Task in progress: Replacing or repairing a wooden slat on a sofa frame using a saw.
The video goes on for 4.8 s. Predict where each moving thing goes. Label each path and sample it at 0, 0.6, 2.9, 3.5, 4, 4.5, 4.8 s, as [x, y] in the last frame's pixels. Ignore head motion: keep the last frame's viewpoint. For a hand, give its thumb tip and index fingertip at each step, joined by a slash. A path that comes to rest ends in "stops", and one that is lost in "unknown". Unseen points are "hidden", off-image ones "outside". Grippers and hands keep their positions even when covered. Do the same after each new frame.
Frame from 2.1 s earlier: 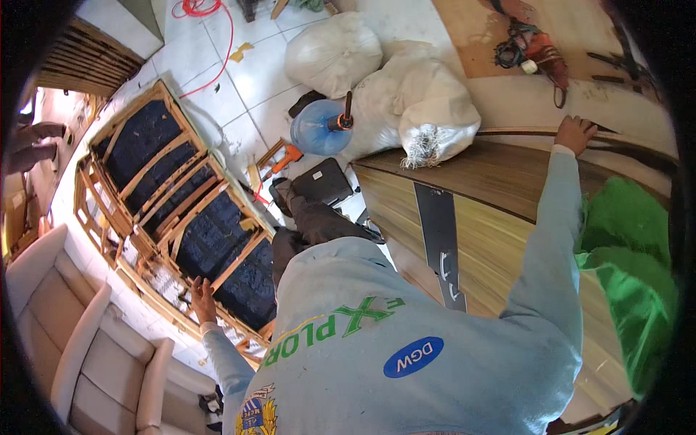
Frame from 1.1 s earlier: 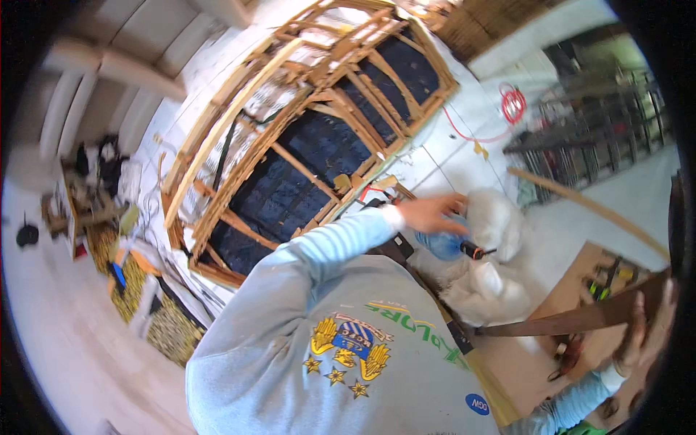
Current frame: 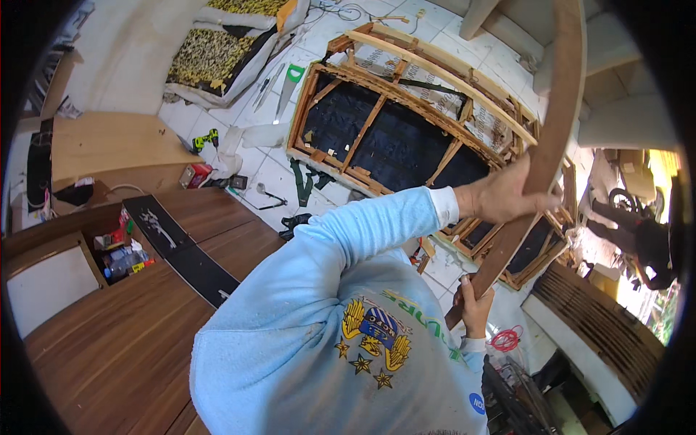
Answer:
long reddish-brown wooden slat: [547, 163] [461, 49] [385, 54] [434, 51] [446, 61] [422, 32] [413, 47]
left hand: [554, 203]/[554, 173] [304, 181]/[299, 159] outside outside outside [451, 0]/[452, 9] [450, 39]/[456, 53]
right hand: [464, 276]/[462, 279] [409, 164]/[410, 171] [336, 37]/[329, 44] [358, 15]/[352, 26] [413, 22]/[403, 30] [437, 28]/[431, 32] [421, 42]/[419, 46]

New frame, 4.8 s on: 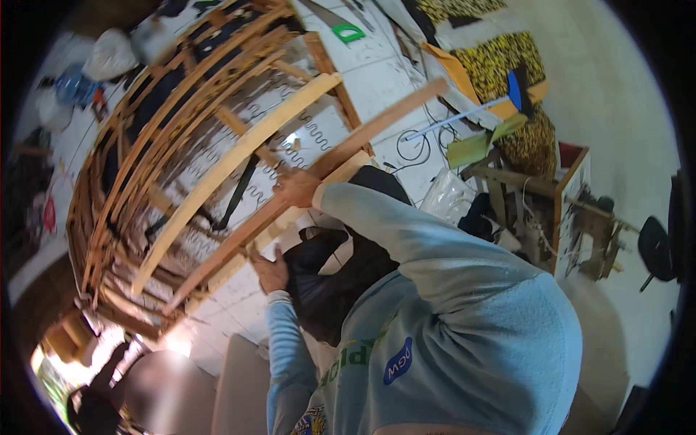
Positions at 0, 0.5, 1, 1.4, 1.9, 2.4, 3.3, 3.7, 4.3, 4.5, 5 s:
long reddish-brown wooden slat: [296, 187] [271, 164] [304, 149] stops
left hand: [277, 245]/[253, 242] [236, 143]/[211, 135] [227, 144]/[205, 137] [223, 150]/[202, 144] [217, 154]/[194, 148] [208, 153]/[186, 151] [244, 117]/[235, 114] [245, 123]/[241, 127] [255, 120]/[249, 123] stops
right hand: [288, 196]/[281, 189] [256, 187]/[253, 184] [337, 138]/[339, 130] [389, 124]/[405, 127] [432, 159]/[449, 165] [377, 176]/[382, 171] [374, 123]/[381, 112] [376, 127]/[382, 116] [389, 82]/[395, 73] [399, 64]/[406, 58] [379, 56]/[397, 50]

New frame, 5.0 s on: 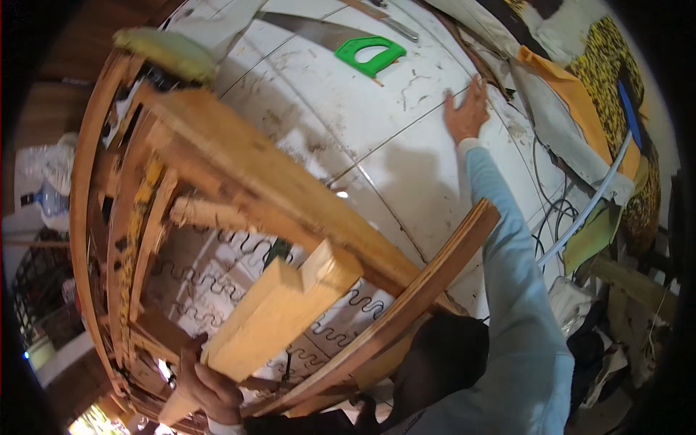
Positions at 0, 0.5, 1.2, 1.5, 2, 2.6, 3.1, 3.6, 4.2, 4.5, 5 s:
long reddish-brown wooden slat: [364, 346] [364, 346] [364, 346] [364, 346] [364, 346] [364, 346] [364, 346] [287, 342] [188, 372] [192, 346] [208, 339]
black pencil: hidden hidden hidden hidden hidden hidden hidden [475, 150] [376, 203] [378, 200] [398, 216]
left hand: [201, 361]/[204, 341] [216, 350]/[205, 332] [213, 322]/[201, 303] [205, 316]/[186, 287] [208, 311]/[183, 283] [206, 315]/[191, 299] [184, 356]/[161, 374] [220, 382]/[223, 373] [157, 424]/[160, 412] [153, 394]/[157, 381] [159, 392]/[165, 382]
right hand: [449, 92]/[478, 76] [452, 226]/[441, 207] [497, 303]/[496, 292] [492, 324]/[493, 316] [477, 307]/[477, 299] [444, 320]/[439, 312] [511, 290]/[508, 287] [447, 172]/[445, 147] [307, 232]/[318, 192] [317, 231]/[329, 204] [337, 247]/[349, 212]

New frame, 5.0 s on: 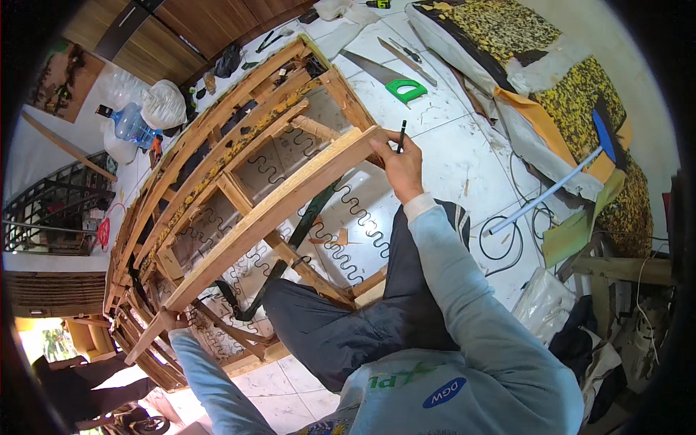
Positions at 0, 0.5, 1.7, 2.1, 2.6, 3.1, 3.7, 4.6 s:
long reddish-brown wooden slat: [252, 231] [254, 228] [203, 279] [197, 284] [197, 284] [205, 273] [225, 252] [198, 279]
black pencil: [401, 136] [401, 135] hidden hidden hidden hidden [431, 122] hidden
left hand: [160, 301]/[170, 297] [165, 304]/[174, 305] [178, 295]/[181, 291] [181, 294]/[184, 292] [180, 297]/[185, 294] [168, 323]/[171, 319] [165, 309]/[172, 306] [165, 310]/[169, 309]
right hand: [373, 141]/[380, 136] [373, 142]/[384, 137] [397, 113]/[399, 113] [400, 112]/[404, 114] [404, 109]/[408, 112] [389, 123]/[392, 120] [397, 122]/[405, 124] [401, 116]/[405, 111]

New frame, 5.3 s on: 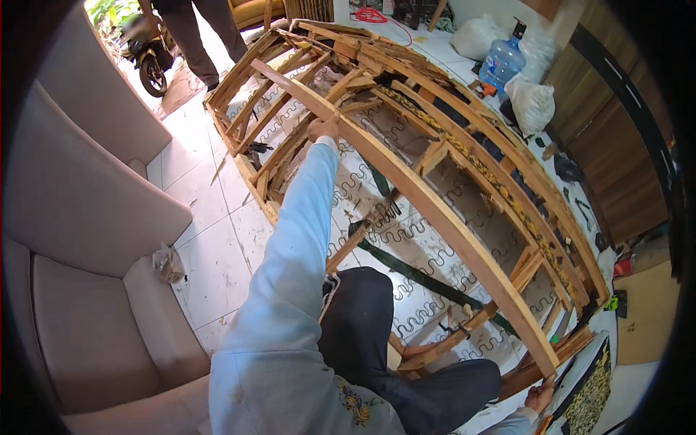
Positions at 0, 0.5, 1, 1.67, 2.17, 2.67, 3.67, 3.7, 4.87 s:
long reddish-brown wooden slat: [411, 187] [416, 181] [390, 179] [391, 181] [399, 184] [422, 215] [435, 238] [435, 237] [417, 209]
left hand: [336, 112]/[326, 119] [350, 115]/[344, 122] [342, 117]/[339, 119] [336, 116]/[342, 124] [338, 117]/[343, 126] [325, 111]/[328, 112] [334, 119]/[338, 131] [331, 116]/[334, 128] [344, 122]/[340, 129]
right hand: [554, 371]/[551, 370] [561, 380]/[556, 378] [557, 387]/[555, 385] [555, 383]/[550, 385] [553, 386]/[549, 386] [551, 378]/[549, 378] [547, 387]/[544, 388] [548, 385]/[545, 386] [545, 386]/[548, 378]

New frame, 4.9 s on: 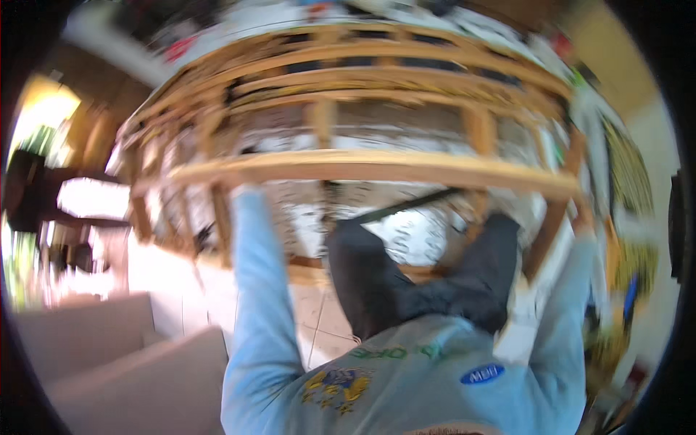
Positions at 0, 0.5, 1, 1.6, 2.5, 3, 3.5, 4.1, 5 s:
long reddish-brown wooden slat: [343, 171] [302, 170] [370, 169] [368, 176] [375, 174] [378, 173] [385, 173] [387, 174] [367, 177]
black pencil: hidden hidden hidden hidden [476, 161] [573, 175] hidden hidden [575, 185]
left hand: [226, 164]/[229, 171] [214, 178]/[225, 185] [227, 171]/[238, 181] [238, 158]/[249, 169] [234, 161]/[245, 172] stops
right hand: [572, 195]/[569, 186] [578, 186]/[575, 189] [551, 185]/[551, 180] [584, 191]/[585, 197] [473, 158]/[474, 162] [574, 171]/[576, 172] [571, 184]/[565, 187] [571, 186]/[571, 193] [573, 177]/[572, 183]

